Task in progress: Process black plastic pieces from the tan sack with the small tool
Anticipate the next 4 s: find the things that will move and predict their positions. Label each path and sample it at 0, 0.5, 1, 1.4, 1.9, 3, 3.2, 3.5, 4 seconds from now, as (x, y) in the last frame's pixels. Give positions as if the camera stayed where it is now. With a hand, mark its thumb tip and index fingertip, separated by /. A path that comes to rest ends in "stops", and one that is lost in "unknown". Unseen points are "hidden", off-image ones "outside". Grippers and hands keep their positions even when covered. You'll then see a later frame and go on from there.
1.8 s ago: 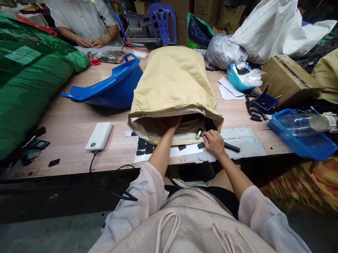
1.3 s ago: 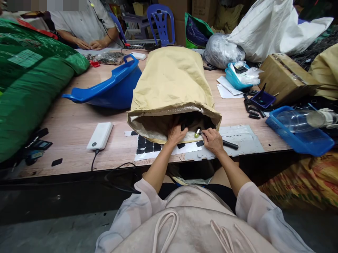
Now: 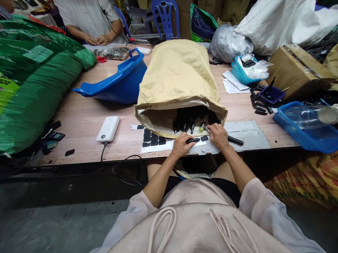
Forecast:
small hammer with yellow tip and black handle: (221, 134) (217, 149) (217, 149) (221, 147) (223, 139) stops
left hand: (194, 142)/(194, 139) (194, 142)/(194, 139) (194, 142)/(195, 139) (194, 142)/(195, 139) (194, 142)/(194, 139) (215, 208)/(230, 194) unknown
right hand: (209, 130)/(206, 128) (205, 141)/(199, 135) (204, 142)/(197, 135) (209, 138)/(203, 132) (211, 132)/(208, 127) stops

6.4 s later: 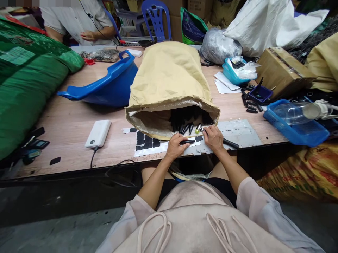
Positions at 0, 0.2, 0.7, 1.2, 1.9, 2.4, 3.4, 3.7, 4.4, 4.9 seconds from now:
small hammer with yellow tip and black handle: (216, 137) (216, 137) (218, 137) (219, 138) (209, 155) (217, 142) (216, 137) stops
black plastic piece: hidden hidden hidden hidden hidden hidden hidden hidden (177, 131) (188, 141)
left hand: (188, 143)/(188, 140) (188, 143)/(188, 140) (189, 143)/(188, 140) (189, 143)/(189, 140) (189, 143)/(188, 141) (189, 143)/(188, 142) (194, 177)/(195, 173) (183, 134)/(182, 133) (180, 132)/(179, 131) (188, 142)/(187, 140)
right hand: (204, 131)/(203, 129) (204, 132)/(203, 129) (287, 122)/(291, 118) (214, 136)/(214, 135) (204, 151)/(197, 143) (213, 141)/(209, 134) (211, 134)/(210, 130) stops

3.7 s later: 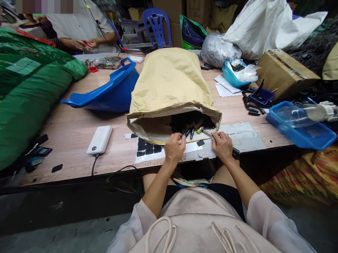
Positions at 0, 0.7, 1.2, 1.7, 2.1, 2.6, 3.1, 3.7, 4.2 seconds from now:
small hammer with yellow tip and black handle: (218, 141) (218, 140) (219, 139) (209, 156) (211, 156) (220, 143) (218, 142) stops
black plastic piece: hidden (178, 135) (190, 145) (188, 145) (188, 145) (190, 145) (200, 160) hidden hidden
left hand: (184, 139)/(183, 138) (181, 137)/(180, 135) (190, 147)/(188, 144) (190, 146)/(189, 143) (189, 146)/(189, 144) (189, 147)/(188, 144) (197, 162)/(197, 159) (193, 174)/(196, 169) (182, 133)/(181, 134)
right hand: (213, 137)/(211, 134) (213, 138)/(211, 134) (212, 136)/(212, 135) (203, 152)/(197, 144) (204, 154)/(198, 145) (214, 138)/(210, 133) (212, 139)/(209, 133) stops

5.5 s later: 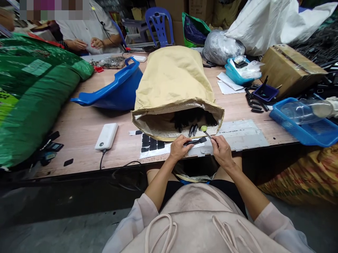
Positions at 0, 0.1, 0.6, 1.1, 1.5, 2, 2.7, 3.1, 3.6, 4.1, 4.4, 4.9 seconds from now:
small hammer with yellow tip and black handle: (219, 145) (215, 150) (212, 155) (219, 149) (220, 138) (220, 137) (219, 138) (219, 138) (219, 138) (220, 137) (220, 137) (212, 153)
black plastic piece: (192, 143) (191, 142) (190, 143) (192, 142) (192, 143) (207, 174) hidden hidden hidden hidden hidden hidden
black plastic piece: (191, 130) (191, 130) (191, 130) (191, 130) (191, 130) (191, 130) (191, 130) (191, 130) (190, 129) (191, 144) stops
left hand: (192, 144)/(192, 141) (192, 144)/(192, 141) (191, 144)/(192, 141) (192, 144)/(192, 141) (191, 144)/(191, 141) (204, 176)/(206, 173) (194, 178)/(193, 178) (194, 181)/(194, 181) (190, 129)/(191, 130) (191, 144)/(191, 142) stops
right hand: (212, 140)/(209, 137) (208, 144)/(205, 142) (204, 150)/(199, 143) (211, 143)/(207, 137) (213, 133)/(210, 128) (212, 133)/(210, 129) (211, 133)/(211, 129) (211, 133)/(210, 130) (211, 133)/(210, 130) (211, 133)/(210, 130) (212, 131)/(211, 129) (204, 146)/(200, 142)

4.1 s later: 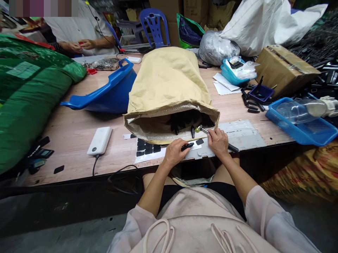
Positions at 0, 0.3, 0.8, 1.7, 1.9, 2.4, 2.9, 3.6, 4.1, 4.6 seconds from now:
small hammer with yellow tip and black handle: (217, 138) (218, 138) (209, 155) (217, 145) (220, 139) (218, 139) (217, 140) (218, 139) (218, 139) (212, 148)
black plastic piece: (187, 146) (187, 145) (186, 145) (186, 145) (186, 146) (205, 173) hidden hidden hidden hidden
black plastic piece: (193, 132) (193, 132) (193, 132) (193, 132) (193, 132) (193, 132) (193, 132) (193, 131) (187, 144) (186, 144)
left hand: (188, 146)/(188, 144) (187, 147)/(188, 143) (188, 146)/(188, 144) (187, 147)/(187, 144) (188, 147)/(187, 144) (202, 172)/(202, 168) (196, 174)/(198, 169) (193, 134)/(192, 132) (187, 146)/(187, 142) (187, 145)/(187, 142)
right hand: (208, 134)/(208, 131) (209, 133)/(208, 130) (201, 148)/(197, 145) (208, 139)/(206, 135) (211, 133)/(210, 131) (209, 134)/(209, 132) (209, 135)/(209, 133) (209, 135)/(209, 133) (209, 134)/(209, 132) (204, 141)/(201, 138)

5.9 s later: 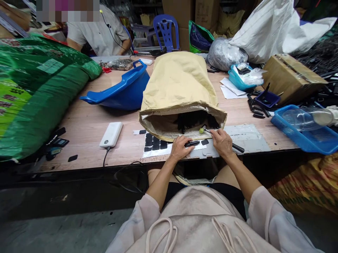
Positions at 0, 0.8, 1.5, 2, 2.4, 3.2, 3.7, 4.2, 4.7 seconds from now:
small hammer with yellow tip and black handle: (222, 140) (220, 139) (219, 139) (219, 139) (220, 140) (213, 152) (215, 152) (220, 146) (222, 141)
black plastic piece: (192, 143) (200, 173) hidden hidden hidden hidden hidden hidden hidden
black plastic piece: (183, 129) (183, 129) (182, 129) (187, 135) (193, 143) (190, 144) (191, 144) stops
left hand: (193, 146)/(192, 142) (200, 176)/(201, 173) (185, 130)/(184, 133) (187, 138)/(186, 136) (191, 146)/(191, 143) stops
right hand: (213, 135)/(209, 131) (210, 135)/(209, 133) (210, 135)/(209, 132) (210, 135)/(209, 132) (210, 135)/(209, 132) (205, 145)/(200, 140) (206, 147)/(200, 141) (211, 139)/(207, 134) (212, 136)/(210, 133)

